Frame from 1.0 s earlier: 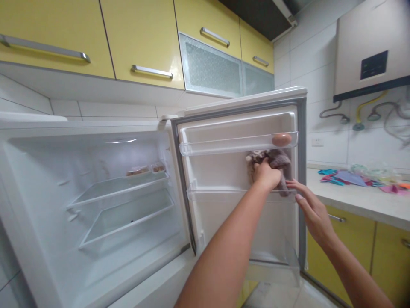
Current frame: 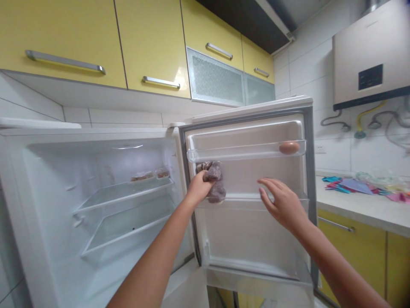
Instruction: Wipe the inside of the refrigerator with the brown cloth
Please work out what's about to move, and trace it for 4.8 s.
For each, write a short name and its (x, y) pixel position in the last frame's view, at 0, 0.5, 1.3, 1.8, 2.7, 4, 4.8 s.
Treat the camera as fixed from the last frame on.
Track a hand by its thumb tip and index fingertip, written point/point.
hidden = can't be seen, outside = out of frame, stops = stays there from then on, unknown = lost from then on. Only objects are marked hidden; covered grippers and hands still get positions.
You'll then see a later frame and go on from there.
brown patterned cloth: (213, 180) (230, 185) (214, 130) (206, 154) (230, 150) (208, 151) (205, 144)
left hand: (218, 173)/(216, 171) (198, 166)/(202, 159) (193, 153)/(192, 150) (192, 155)/(193, 153) (193, 154)/(195, 151) (195, 157)/(196, 151) (196, 157)/(197, 151)
right hand: (260, 189)/(255, 183) (239, 175)/(240, 178) (203, 144)/(204, 140) (182, 153)/(193, 152) (226, 156)/(233, 148) (207, 157)/(209, 150) (201, 142)/(198, 145)

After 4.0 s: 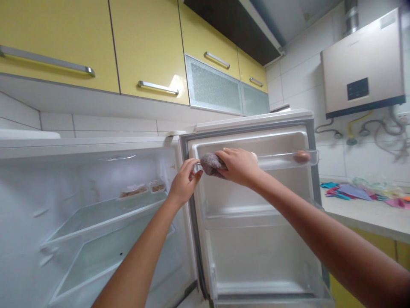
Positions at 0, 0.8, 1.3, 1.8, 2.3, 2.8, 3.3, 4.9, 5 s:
brown patterned cloth: (216, 163) (211, 155) (256, 150) (254, 149) (236, 169) (275, 214) hidden (239, 179) (232, 181)
right hand: (217, 170)/(217, 162) (207, 153)/(203, 156) (259, 144)/(248, 145) (260, 144)/(247, 141) (246, 172)/(246, 160) (283, 205)/(265, 187) unknown

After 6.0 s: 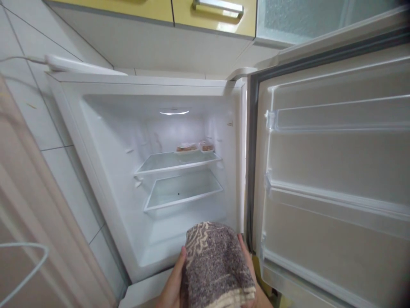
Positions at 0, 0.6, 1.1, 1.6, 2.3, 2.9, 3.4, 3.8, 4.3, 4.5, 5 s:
brown patterned cloth: (217, 265) (209, 256) (200, 245) (191, 210) (190, 238) (189, 230) (194, 231) (194, 232) (192, 225) (189, 227) (187, 242)
left hand: (187, 245)/(205, 250) (190, 251)/(183, 243) (197, 238)/(197, 234) (168, 215)/(176, 205) (173, 233)/(176, 225) (172, 218)/(174, 219) (188, 235)/(188, 227) (191, 254)/(190, 231) (189, 233)/(194, 231) (186, 237)/(192, 231) (170, 242)/(188, 234)
right hand: (236, 233)/(217, 235) (217, 232)/(204, 240) (204, 240)/(200, 232) (211, 204)/(204, 199) (210, 219)/(204, 215) (208, 207)/(207, 205) (213, 220)/(216, 218) (214, 215)/(214, 213) (193, 193)/(198, 188) (186, 208)/(198, 197) (200, 238)/(204, 223)

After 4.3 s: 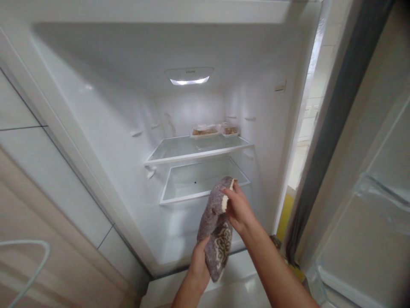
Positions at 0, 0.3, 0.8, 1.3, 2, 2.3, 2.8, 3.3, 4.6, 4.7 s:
brown patterned cloth: (217, 228) (212, 226) (210, 242) (194, 229) (202, 230) (236, 215) (214, 222) (199, 224) (188, 205) (191, 201)
left hand: (213, 234)/(217, 230) (208, 237)/(214, 229) (190, 242)/(209, 231) (188, 231)/(182, 222) (220, 245)/(214, 223) (256, 231)/(250, 212) (219, 227)/(216, 216) (204, 229)/(203, 219) (183, 231)/(182, 218) (184, 231)/(184, 218)
right hand: (219, 190)/(223, 182) (207, 206)/(221, 191) (225, 239)/(228, 220) (236, 234)/(232, 223) (244, 228)/(240, 217) (248, 223)/(244, 212) (242, 226)/(237, 215) (229, 225)/(224, 216) (179, 215)/(176, 206) (186, 207)/(186, 198)

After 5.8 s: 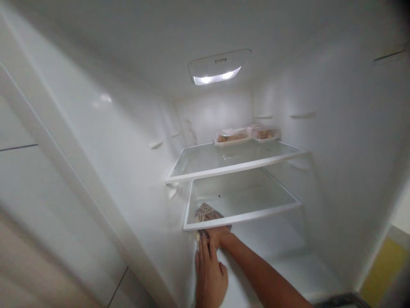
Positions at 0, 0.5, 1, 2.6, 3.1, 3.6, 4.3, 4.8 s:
brown patterned cloth: (210, 222) (227, 203) (241, 187) (260, 189) (303, 233) (283, 206) (259, 192) (233, 219)
left hand: (214, 266)/(211, 238) (214, 269)/(212, 241) (219, 268)/(213, 242) (220, 264)/(217, 247) stops

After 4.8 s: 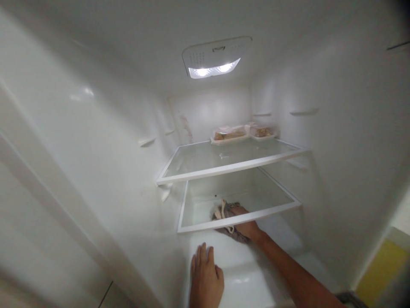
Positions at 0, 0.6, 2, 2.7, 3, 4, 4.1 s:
brown patterned cloth: (229, 220) hidden (244, 183) (229, 192) (247, 188) (234, 241) (238, 242)

